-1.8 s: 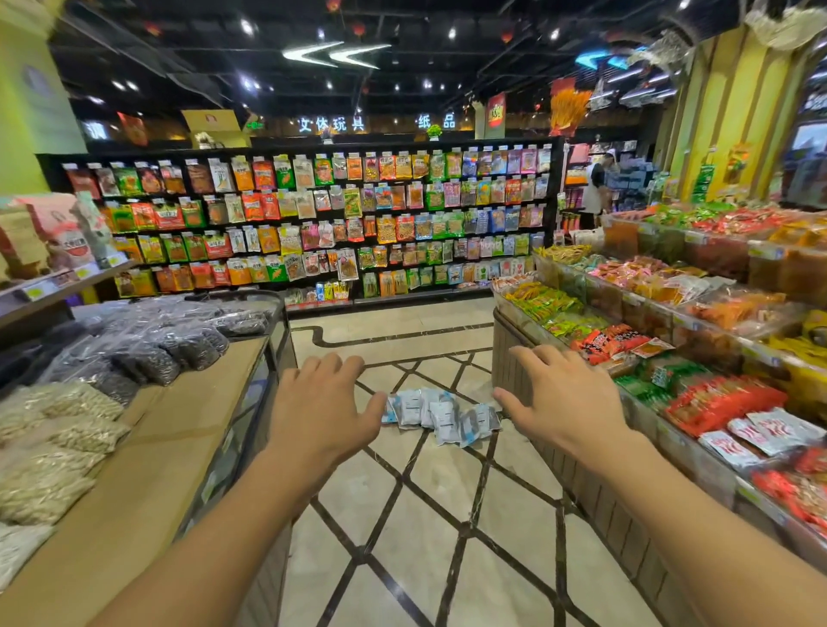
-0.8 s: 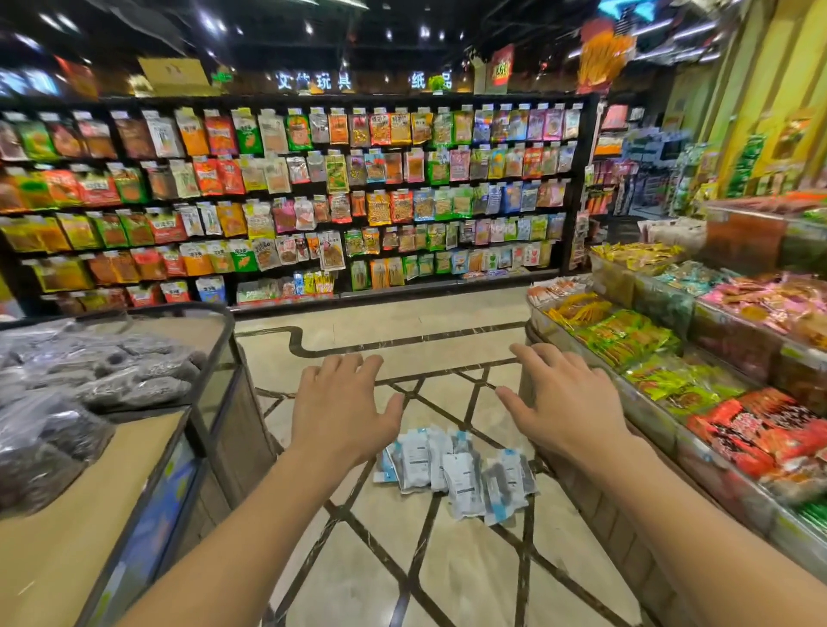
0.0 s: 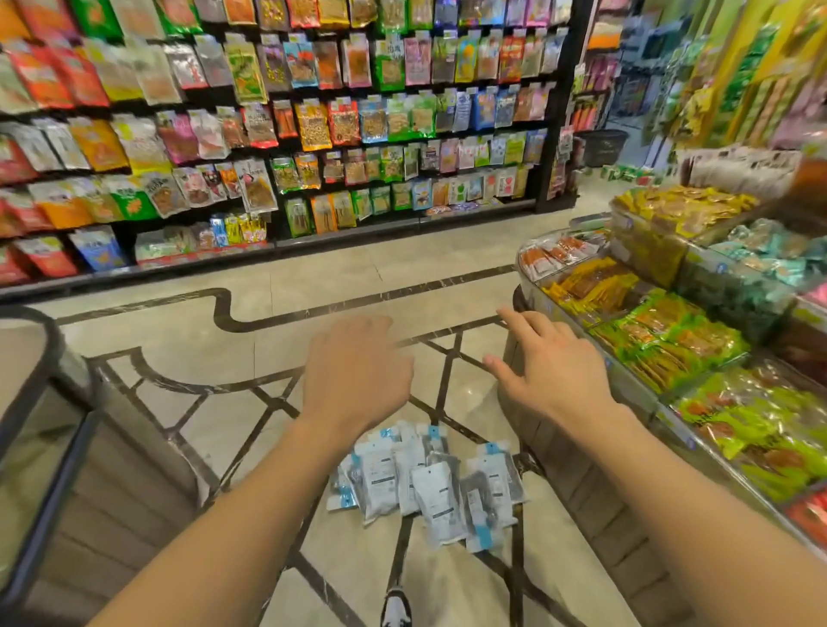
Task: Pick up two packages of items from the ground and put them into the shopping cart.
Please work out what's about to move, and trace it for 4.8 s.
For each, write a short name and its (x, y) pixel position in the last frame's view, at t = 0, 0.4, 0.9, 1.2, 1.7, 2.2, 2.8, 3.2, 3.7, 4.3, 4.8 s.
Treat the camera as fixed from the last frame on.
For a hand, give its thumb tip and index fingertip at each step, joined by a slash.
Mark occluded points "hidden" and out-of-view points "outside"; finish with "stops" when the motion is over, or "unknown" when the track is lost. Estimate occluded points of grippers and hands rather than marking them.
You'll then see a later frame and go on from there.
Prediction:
white pack of steel scourers, label side up: (438, 502) (438, 502) (438, 502) (438, 502) (438, 502) (439, 494) (402, 396) (359, 262) (238, 134) outside hidden
clear and blue pack of steel scourers: (478, 512) (478, 512) (478, 512) (478, 512) (478, 512) (476, 505) (457, 397) (441, 252) (361, 129) (156, 150) outside
left hand: (410, 356)/(387, 322) (412, 309)/(399, 296) (441, 392)/(429, 387) (435, 463)/(424, 460) (437, 502)/(420, 492) (447, 492)/(436, 495) (409, 380)/(394, 382) (366, 243)/(349, 242) (240, 106)/(217, 99) outside unknown
right hand: (483, 352)/(500, 305) (453, 308)/(469, 288) (478, 404)/(487, 391) (466, 462)/(473, 449) (472, 502)/(479, 483) (469, 492)/(484, 499) (451, 381)/(464, 380) (435, 230)/(453, 234) (354, 101)/(376, 96) (115, 95)/(133, 90) unknown

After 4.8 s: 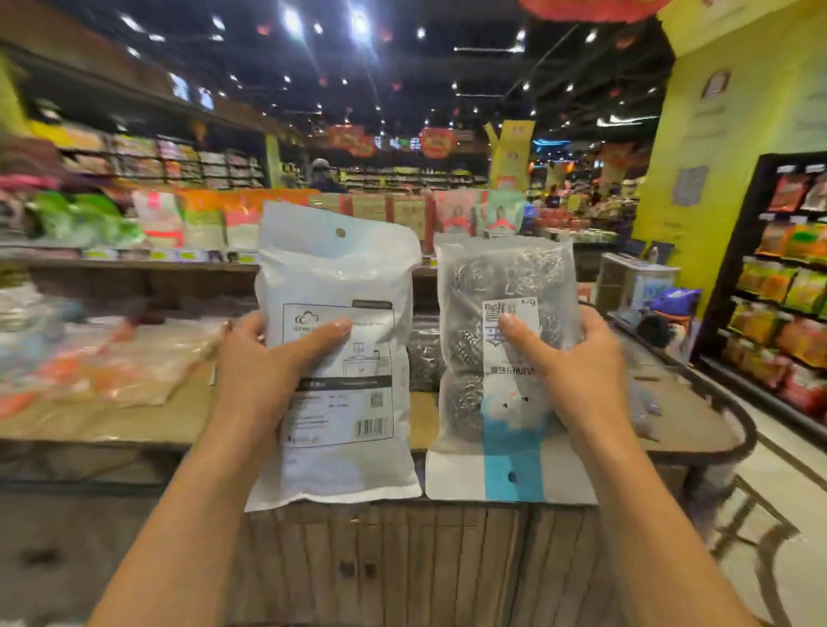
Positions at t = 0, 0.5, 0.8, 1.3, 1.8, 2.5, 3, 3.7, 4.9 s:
white pack of steel scourers, label side up: (336, 358) outside outside outside outside outside outside hidden outside
clear and blue pack of steel scourers: (509, 368) (34, 394) outside outside outside outside outside outside outside
left hand: (350, 331)/(321, 313) outside outside outside outside outside outside unknown
right hand: (500, 316)/(532, 307) outside/(64, 335) outside outside outside outside outside outside outside

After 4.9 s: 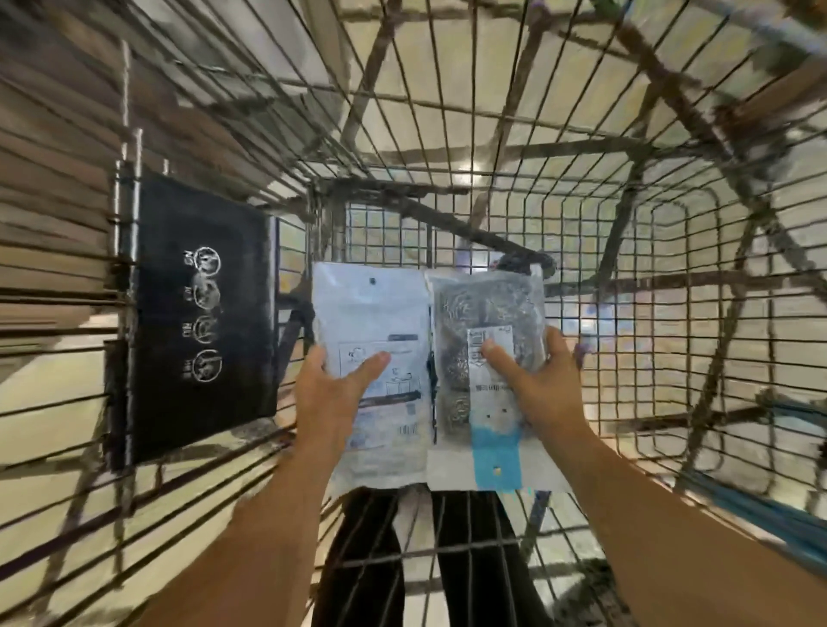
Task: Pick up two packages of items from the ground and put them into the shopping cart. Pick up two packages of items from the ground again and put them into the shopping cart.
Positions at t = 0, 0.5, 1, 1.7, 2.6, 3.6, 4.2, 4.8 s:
clear and blue pack of steel scourers: (490, 379) (460, 378) (462, 381) (462, 381) hidden hidden hidden hidden
left hand: (387, 358)/(360, 344) (376, 365)/(346, 358) (366, 365)/(333, 328) unknown
right hand: (480, 338)/(522, 325) (453, 356)/(486, 341) (449, 345)/(486, 310) unknown

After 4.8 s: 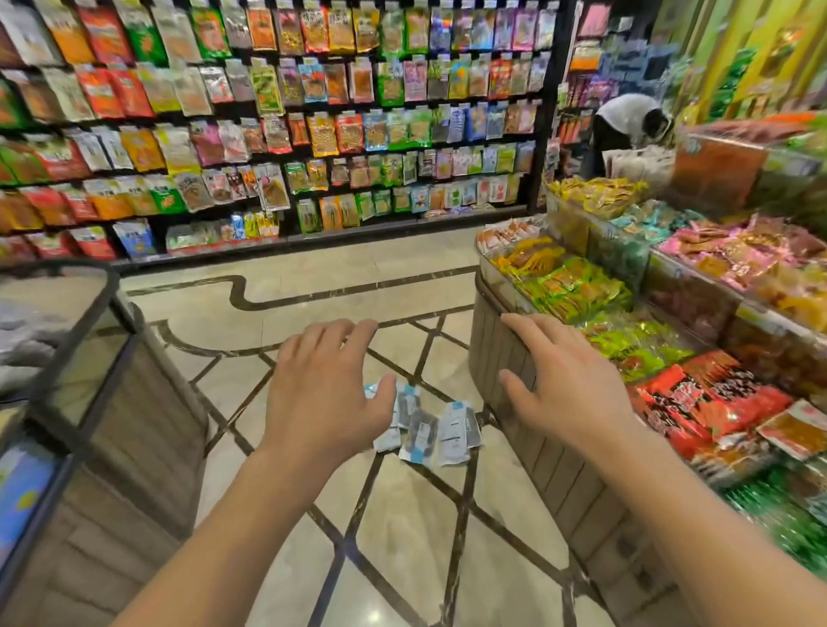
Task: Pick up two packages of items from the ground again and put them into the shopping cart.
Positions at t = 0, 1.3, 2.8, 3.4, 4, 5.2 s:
clear and blue pack of steel scourers: (419, 438) (419, 438) (425, 427) (411, 394) (377, 208) (95, 209)
white pack of steel scourers, label side up: (454, 437) (454, 437) (451, 433) (450, 391) (428, 204) (173, 162)
left hand: (388, 377)/(367, 330) (414, 266)/(409, 258) (430, 435)/(413, 429) (413, 392)/(406, 391) (380, 206)/(373, 206) (100, 177)/(59, 192)
right hand: (499, 366)/(505, 306) (450, 277)/(454, 262) (445, 428)/(461, 430) (445, 385)/(455, 387) (423, 202)/(429, 201) (155, 150)/(159, 143)

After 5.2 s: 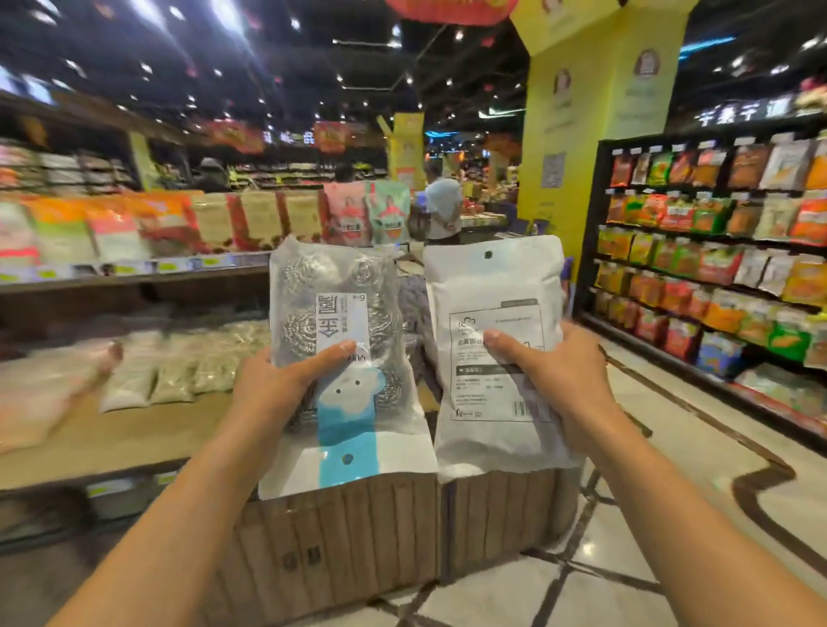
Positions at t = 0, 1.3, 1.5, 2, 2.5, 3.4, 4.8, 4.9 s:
clear and blue pack of steel scourers: (341, 366) outside outside hidden hidden hidden hidden hidden
white pack of steel scourers, label side up: (500, 356) outside outside outside hidden hidden hidden hidden
left hand: (355, 349)/(341, 343) outside outside unknown
right hand: (488, 338)/(503, 334) outside outside outside unknown

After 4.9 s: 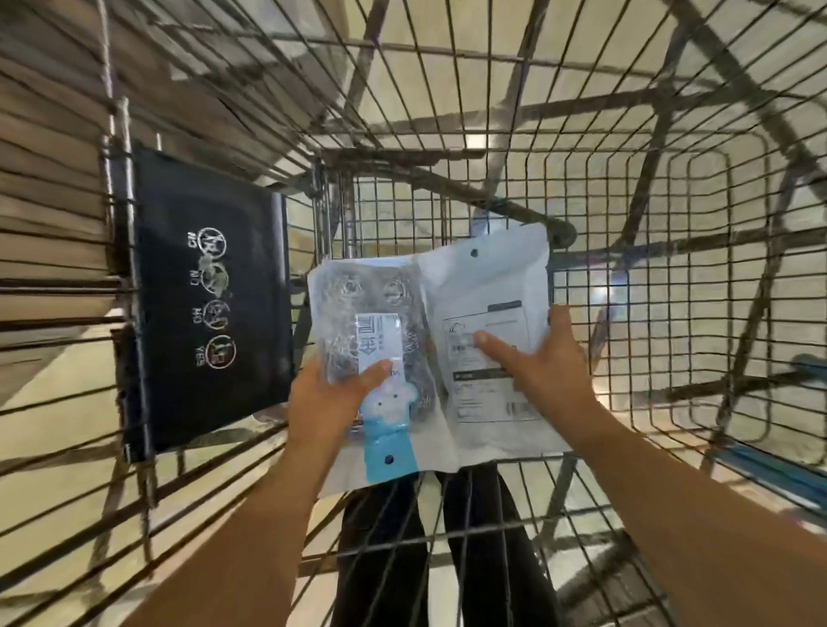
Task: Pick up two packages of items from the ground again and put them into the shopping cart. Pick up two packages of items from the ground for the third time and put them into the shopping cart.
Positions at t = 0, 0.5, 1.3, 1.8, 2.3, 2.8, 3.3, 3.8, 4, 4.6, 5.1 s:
clear and blue pack of steel scourers: (379, 367) (374, 359) outside outside hidden hidden hidden hidden hidden hidden hidden
left hand: (388, 369)/(358, 357) (391, 356)/(323, 361) unknown
right hand: (478, 337)/(526, 316) (484, 342)/(543, 338) unknown

